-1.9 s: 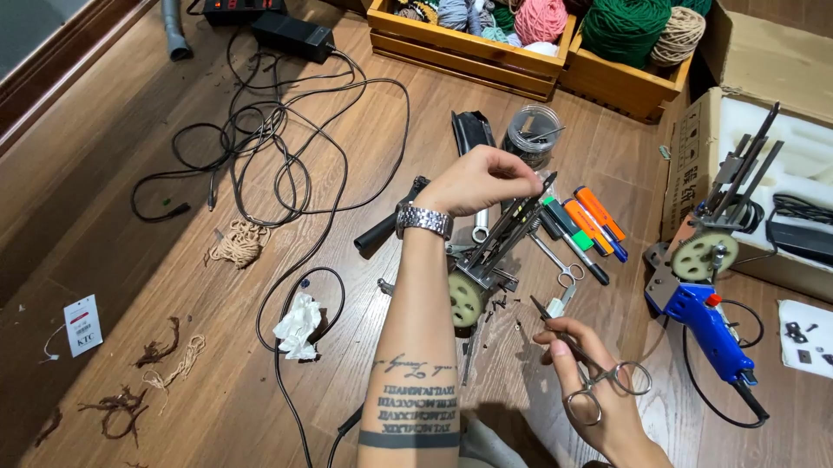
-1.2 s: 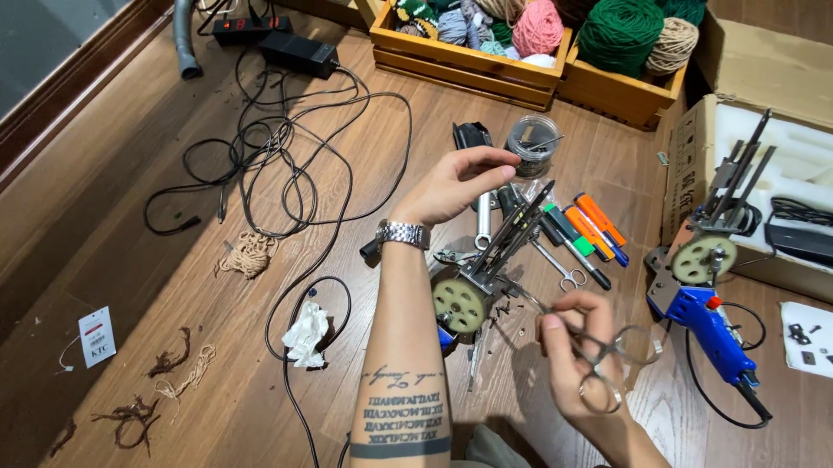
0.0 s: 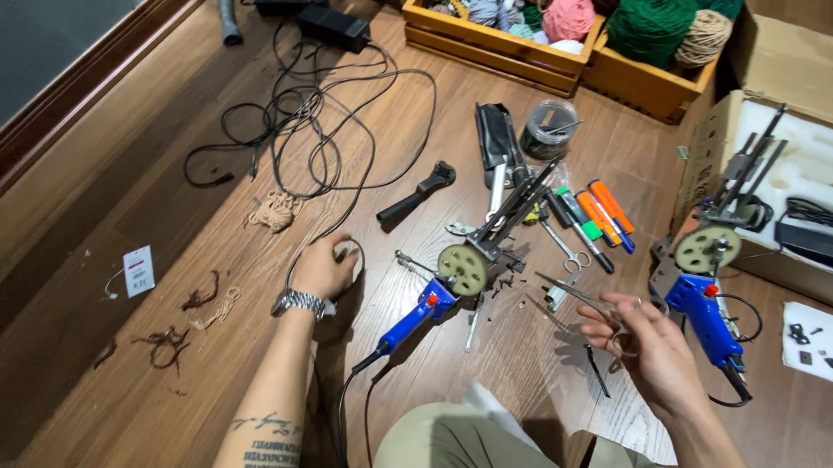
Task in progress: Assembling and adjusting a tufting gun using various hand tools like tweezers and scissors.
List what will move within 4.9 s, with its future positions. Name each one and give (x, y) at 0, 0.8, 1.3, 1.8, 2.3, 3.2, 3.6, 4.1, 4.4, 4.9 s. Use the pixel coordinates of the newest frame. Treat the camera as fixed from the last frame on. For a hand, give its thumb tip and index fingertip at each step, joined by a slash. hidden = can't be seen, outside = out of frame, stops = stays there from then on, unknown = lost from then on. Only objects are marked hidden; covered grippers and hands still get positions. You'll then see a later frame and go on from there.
steel locking forceps: (603, 309) (580, 333) (538, 302) (499, 308) (503, 304) (469, 270) stops
blue-handled tufting gun: (470, 261) (470, 261) (470, 261) (470, 261) (470, 261) (452, 261) stops
crumpled white tissue: (346, 255) (353, 295) stops
left hand: (357, 254)/(350, 235) (361, 275)/(351, 257) (451, 258)/(458, 262) (498, 270)/(512, 281) (500, 255)/(500, 276) (474, 229)/(476, 250) (472, 224)/(476, 241) (475, 210)/(480, 216) (484, 204)/(487, 212) (486, 202)/(490, 209)
right hand: (622, 301)/(602, 297) (586, 352)/(576, 327) (539, 343)/(552, 313) (536, 337)/(507, 324) (509, 317)/(491, 346) (466, 280)/(440, 303) (459, 287)/(440, 307) (465, 287)/(437, 307) (471, 282)/(440, 302) (464, 286)/(441, 304)

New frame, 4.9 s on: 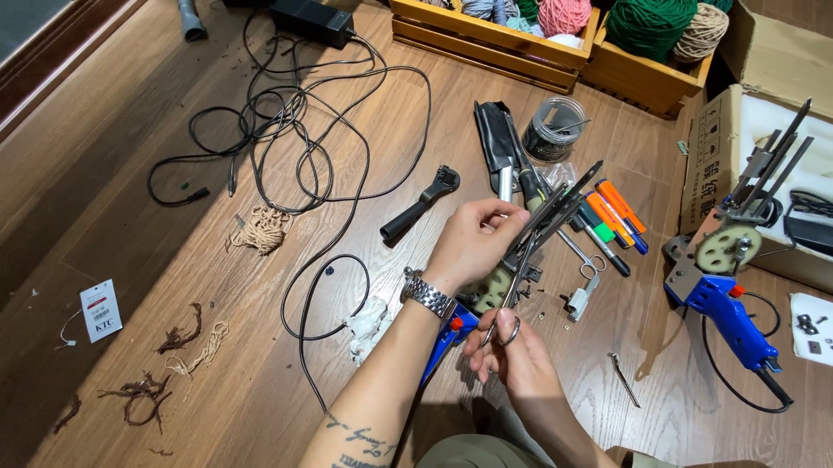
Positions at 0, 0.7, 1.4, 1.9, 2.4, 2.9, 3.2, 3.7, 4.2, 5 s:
steel locking forceps: (512, 292) (506, 292) (510, 294) (513, 292) (515, 288) (519, 291) (548, 330) (556, 370) (561, 386) (561, 386)
left hand: (526, 215)/(526, 222) (561, 208)/(569, 190) (554, 201)/(560, 190) (550, 204)/(556, 200) (552, 205)/(557, 198) (554, 205)/(559, 198) (549, 200)/(550, 179) (504, 222)/(498, 214) (511, 186)/(504, 180) outside/(465, 443)
right hand: (504, 310)/(476, 330) (494, 313)/(474, 328) (497, 315)/(474, 330) (507, 312)/(478, 328) (512, 307)/(483, 325) (515, 310)/(487, 327) (538, 355)/(519, 368) (568, 408)/(585, 407) (537, 268)/(537, 271) (545, 283)/(545, 278)

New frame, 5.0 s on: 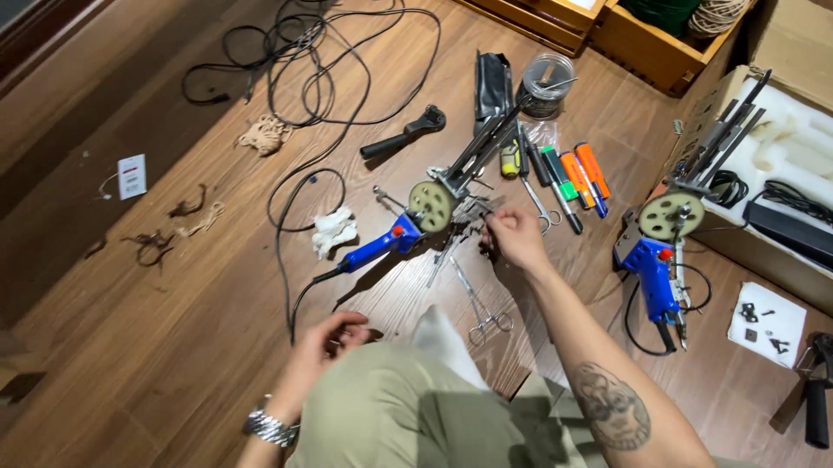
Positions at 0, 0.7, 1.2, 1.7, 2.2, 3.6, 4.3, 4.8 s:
blue-handled tufting gun: (436, 200) (436, 200) (436, 200) (436, 200) (436, 200) (436, 200) (435, 184) (429, 169)
left hand: (367, 340)/(369, 319) (398, 343)/(396, 321) (427, 295)/(419, 293) (508, 231)/(501, 241) (469, 224)/(468, 221) (510, 266)/(510, 268) (471, 89)/(474, 80) (493, 89)/(503, 91)
right hand: (486, 221)/(490, 218) (445, 279)/(446, 274) (545, 298)/(549, 284) (495, 242)/(502, 226) (494, 240)/(497, 235) (552, 222)/(540, 215) (548, 68)/(562, 53) (536, 72)/(545, 61)

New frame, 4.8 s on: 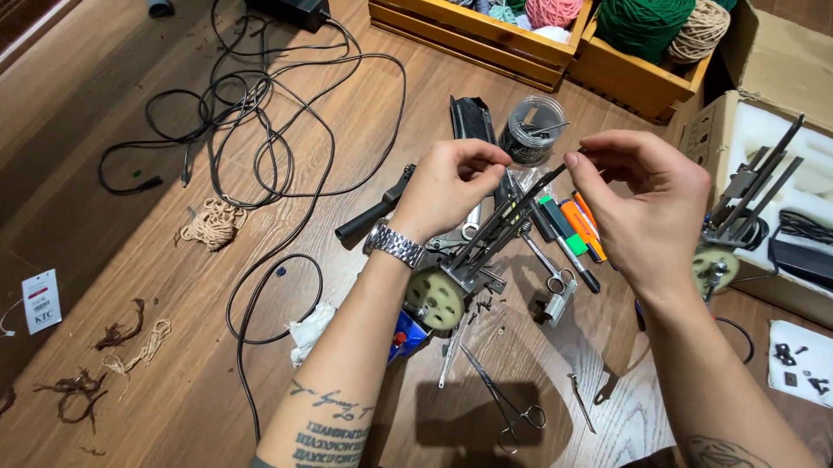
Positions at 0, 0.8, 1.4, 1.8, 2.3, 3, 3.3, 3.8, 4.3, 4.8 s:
left hand: (502, 168)/(511, 168) (519, 188)/(538, 195) (532, 198)/(537, 196) (532, 200)/(534, 202) (502, 180)/(509, 178) (504, 181)/(517, 183) (499, 190)/(512, 181) (486, 195)/(491, 187) (495, 197)/(499, 192) (504, 191)/(511, 182)
right hand: (565, 156)/(577, 144) (564, 161)/(575, 148) (553, 169)/(562, 159) (545, 179)/(549, 174) (546, 181)/(547, 175) (546, 182)/(550, 178) (544, 186)/(547, 180) (548, 181)/(551, 177) (553, 173)/(559, 171) (545, 178)/(548, 177)

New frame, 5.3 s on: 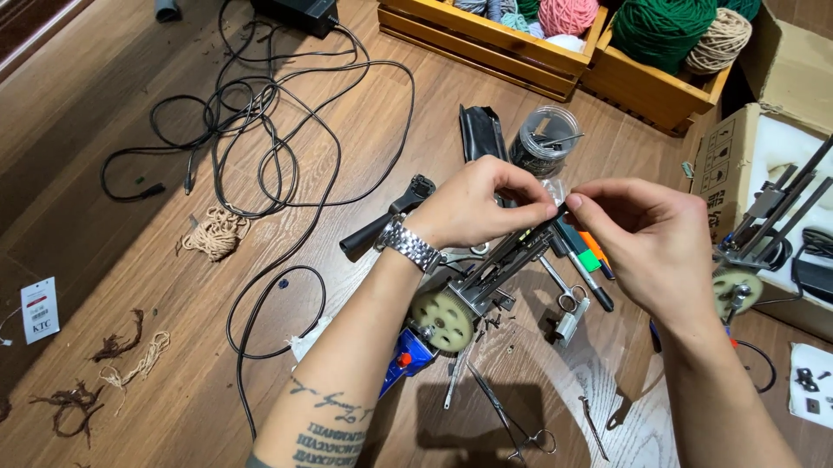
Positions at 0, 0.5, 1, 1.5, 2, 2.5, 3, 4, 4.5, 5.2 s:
blue-handled tufting gun: (450, 311) (449, 311) (450, 311) (449, 312) (451, 312) (448, 314) (451, 314) (458, 320) (467, 323) (466, 313)
slim metal hex wrench: (594, 428) (594, 428) (594, 428) (594, 428) (594, 428) (594, 428) (594, 428) (589, 409) (689, 226) (650, 190)
left hand: (556, 212)/(555, 218) (555, 217)/(552, 222) (546, 220)/(545, 224) (544, 223)/(545, 226) (542, 225)/(547, 224) (536, 224)/(539, 226) (532, 221)/(537, 227) (534, 225)/(542, 218) (545, 230)/(548, 219) (538, 226)/(547, 217)
right hand: (569, 201)/(568, 197) (569, 220)/(584, 191) (571, 223)/(567, 208) (572, 235)/(563, 210) (573, 235)/(565, 202) (566, 232)/(564, 203) (587, 248)/(587, 243) (581, 434)/(584, 421) (663, 223)/(663, 207) (622, 193)/(633, 185)

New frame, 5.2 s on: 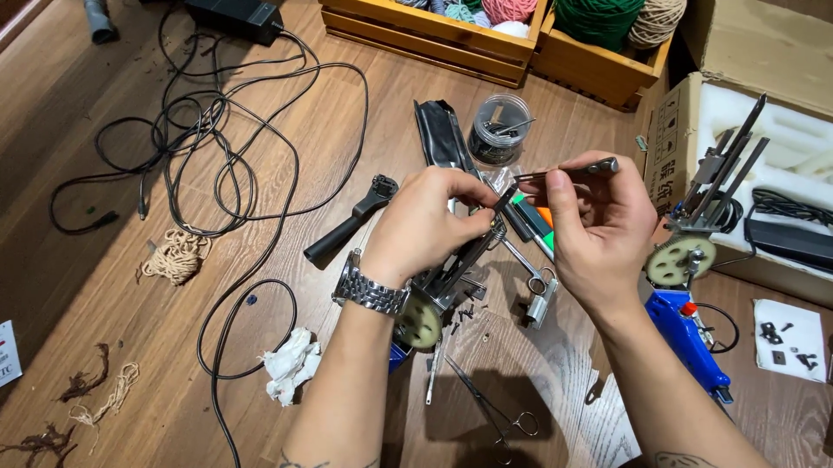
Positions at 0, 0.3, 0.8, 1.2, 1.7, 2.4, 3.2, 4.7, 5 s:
slim metal hex wrench: (568, 170) (564, 174) (559, 184) (559, 183) (558, 178) (544, 166) (541, 163) (533, 161) (532, 159)
right hand: (558, 174)/(568, 165) (556, 177)/(566, 170) (552, 185)/(562, 177) (553, 184)/(562, 177) (549, 179)/(557, 169) (535, 173)/(541, 174) (532, 174)/(536, 165) (525, 176)/(522, 169) (523, 175)/(521, 168)

